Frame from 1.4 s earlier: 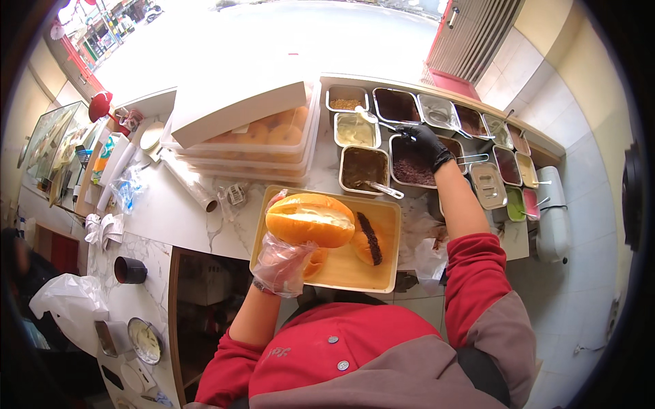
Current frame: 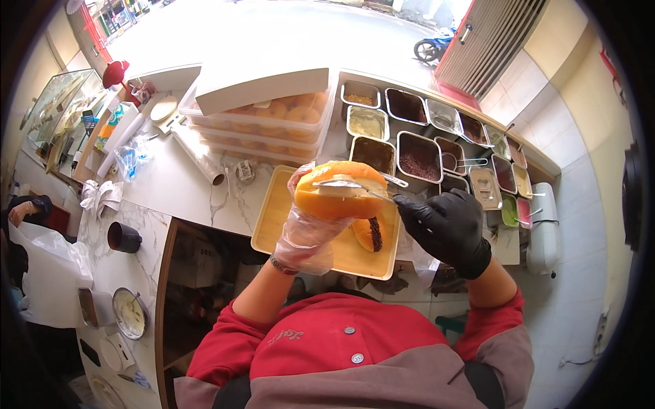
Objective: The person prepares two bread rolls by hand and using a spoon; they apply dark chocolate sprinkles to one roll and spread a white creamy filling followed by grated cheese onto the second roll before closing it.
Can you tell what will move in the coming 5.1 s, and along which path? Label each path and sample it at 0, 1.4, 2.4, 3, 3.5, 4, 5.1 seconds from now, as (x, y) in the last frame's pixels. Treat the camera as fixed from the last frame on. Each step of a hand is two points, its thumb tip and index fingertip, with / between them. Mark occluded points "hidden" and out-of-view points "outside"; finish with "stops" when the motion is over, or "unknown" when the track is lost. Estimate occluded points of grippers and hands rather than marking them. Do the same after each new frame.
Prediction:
split bread roll with cream filling: (341, 190) (339, 190) (340, 190) (342, 192) (339, 193) (339, 194) (318, 195)
metal spoon: (363, 190) (352, 194) (349, 189) (342, 192) (342, 193) (341, 195) (358, 183)
left hand: (357, 222)/(322, 163) (360, 218)/(325, 169) (360, 218)/(320, 168) (362, 216)/(338, 173) (357, 218)/(311, 170) (357, 218)/(316, 173) (335, 226)/(289, 167)
right hand: (408, 218)/(398, 202) (404, 215)/(394, 202) (401, 215)/(392, 199) (398, 213)/(387, 199) (394, 215)/(384, 201) (395, 218)/(384, 203) (401, 212)/(397, 198)

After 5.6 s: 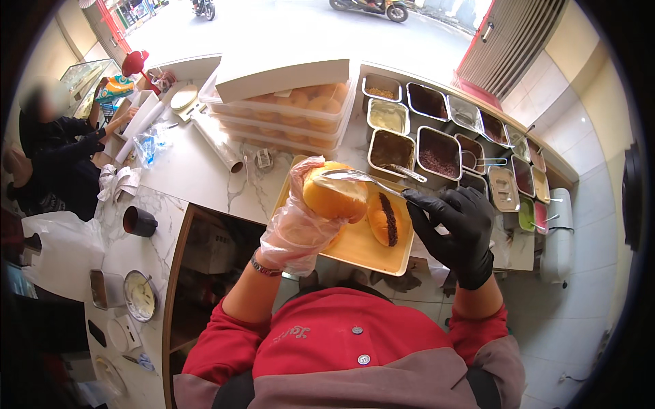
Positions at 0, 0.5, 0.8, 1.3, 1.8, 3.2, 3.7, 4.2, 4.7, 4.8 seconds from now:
split bread roll with cream filling: (336, 191) (325, 185) (324, 181) (328, 187) (329, 190) (314, 181) (310, 178) (304, 179) stops
metal spoon: (370, 181) (378, 178) (385, 180) (384, 186) (371, 204) (379, 191) (382, 187) (387, 187) (398, 185) (395, 193)
left hand: (350, 215)/(318, 164) (343, 214)/(307, 155) (344, 214)/(302, 152) (342, 223)/(298, 158) (351, 228)/(319, 164) (343, 214)/(298, 153) (327, 214)/(274, 149) (321, 211)/(271, 153) (314, 211)/(273, 153) (315, 211)/(273, 154)
right hand: (417, 208)/(411, 195) (421, 203)/(419, 195) (424, 207)/(421, 196) (424, 213)/(422, 199) (417, 225)/(414, 213) (420, 214)/(417, 203) (428, 211)/(427, 197) (429, 211)/(430, 199) (442, 210)/(444, 200) (441, 212)/(442, 203)

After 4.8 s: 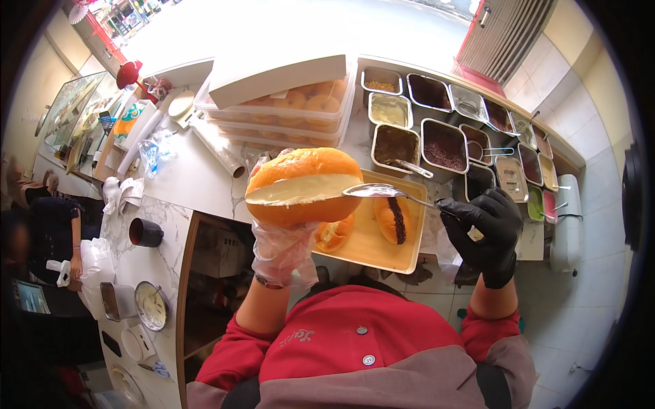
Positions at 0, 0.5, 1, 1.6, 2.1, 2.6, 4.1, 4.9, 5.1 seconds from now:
split bread roll with cream filling: (304, 187) (303, 189) (307, 190) (313, 194) (317, 197) (291, 199) (397, 183) (408, 195) (402, 192)
metal spoon: (399, 194) (404, 191) (400, 183) (372, 187) (370, 177) (419, 90) hidden hidden hidden
steel container lid: (511, 177) (511, 177) (511, 177) (511, 177) (511, 177) (511, 177) (543, 166) (437, 148) (445, 146)
left hand: (317, 219)/(271, 160) (318, 223)/(271, 163) (320, 221)/(277, 167) (330, 227)/(275, 162) (335, 232)/(281, 166) (298, 232)/(269, 181) (397, 211)/(380, 164) (417, 213)/(382, 167) (409, 212)/(376, 163)
right hand: (448, 212)/(449, 203) (450, 212)/(448, 204) (446, 209)/(446, 202) (427, 206)/(422, 196) (432, 201)/(431, 192) (440, 107)/(440, 103) (525, 173)/(525, 157) (434, 153)/(432, 146) (445, 148)/(445, 142)

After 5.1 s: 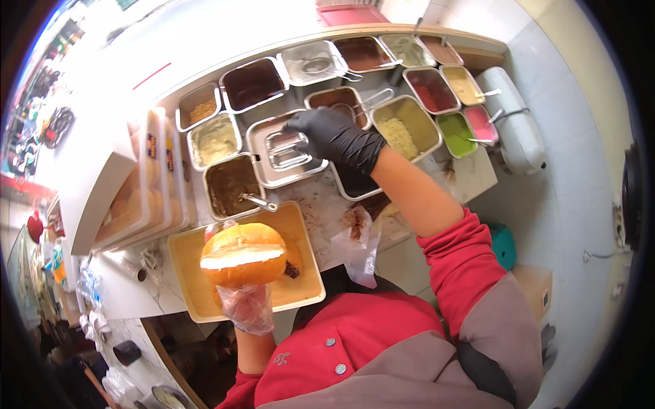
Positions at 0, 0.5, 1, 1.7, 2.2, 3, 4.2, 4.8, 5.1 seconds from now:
split bread roll with cream filling: (244, 256) (268, 237) (352, 218) (365, 151) (382, 135) (383, 134) (383, 135) (395, 133) (393, 133)
pinch of grated cheese: hidden hidden hidden (380, 133) (407, 111) (405, 121) (415, 118) (409, 128) (405, 126)
left hand: (252, 286)/(209, 233) (276, 272)/(228, 223) (376, 236)/(302, 210) (390, 166)/(329, 138) (407, 150)/(349, 119) (404, 152)/(350, 118) (405, 156)/(352, 117) (412, 153)/(356, 113) (416, 154)/(362, 111)
right hand: (295, 142)/(292, 134) (396, 140)/(383, 124) (373, 149)/(360, 137) (387, 139)/(375, 130) (413, 123)/(398, 108) (422, 125)/(412, 113) (429, 124)/(421, 102) (419, 148)/(405, 105) (424, 163)/(410, 117)

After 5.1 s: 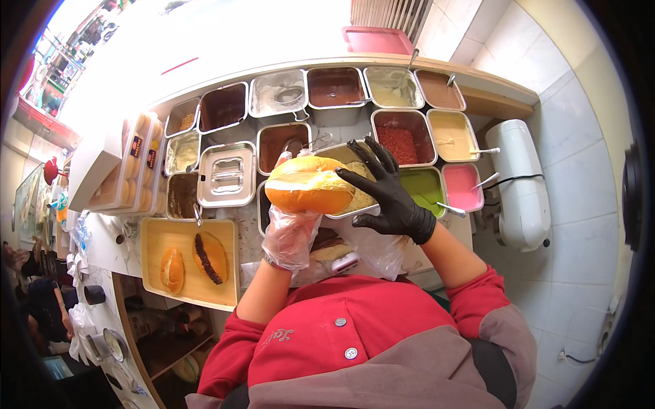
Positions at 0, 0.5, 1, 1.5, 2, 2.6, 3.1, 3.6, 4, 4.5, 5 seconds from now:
split bread roll with cream filling: (310, 185) (311, 185) (312, 186) (296, 182) (281, 182) (277, 185) (278, 183) (282, 189) (307, 187) (313, 185) (319, 184)
pinch of grated cheese: (327, 180) (327, 174) (329, 180) (319, 179) (304, 176) (300, 179) (301, 175) (305, 180) (327, 181) (332, 177) hidden
pinch of grated cheese: hidden hidden hidden hidden hidden hidden (338, 184) (343, 171) (357, 164) (358, 167) (328, 171)
left hand: (323, 214)/(291, 156) (320, 215)/(294, 155) (314, 212)/(291, 151) (296, 211)/(279, 156) (282, 209)/(264, 167) (277, 210)/(264, 172) (280, 212)/(247, 162) (292, 216)/(252, 166) (323, 214)/(284, 160) (334, 207)/(301, 163) (341, 202)/(300, 160)
right hand: (346, 224)/(334, 171) (343, 230)/(324, 181) (344, 224)/(327, 170) (362, 159)/(363, 148) (340, 194)/(338, 183) (338, 202)/(336, 184) (342, 199)/(335, 181) (347, 183)/(347, 167) (363, 172)/(353, 160) (365, 177)/(356, 161) (338, 179)/(331, 160)

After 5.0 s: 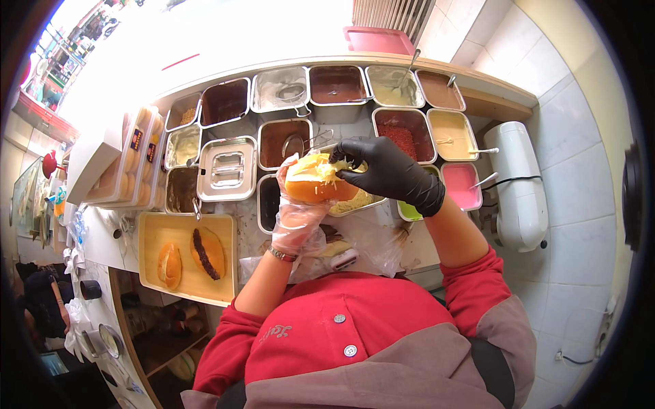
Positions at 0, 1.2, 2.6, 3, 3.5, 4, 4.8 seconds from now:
split bread roll with cream filling: (319, 180) (324, 181) (328, 181) (332, 179) (332, 181) (330, 179) (343, 183)
pinch of grated cheese: (330, 167) (322, 165) (329, 165) (334, 175) (335, 176) (326, 162) (340, 177)
left hand: (341, 198)/(301, 156) (352, 192)/(330, 154) (356, 195)/(323, 154) (351, 199)/(323, 155) (353, 197)/(321, 155) (354, 188)/(326, 152) (358, 204)/(328, 153)
right hand: (339, 175)/(332, 156) (329, 179)/(321, 165) (329, 184)/(322, 166) (326, 189)/(315, 155) (329, 187)/(322, 163) (336, 180)/(332, 168) (348, 164)/(327, 153)

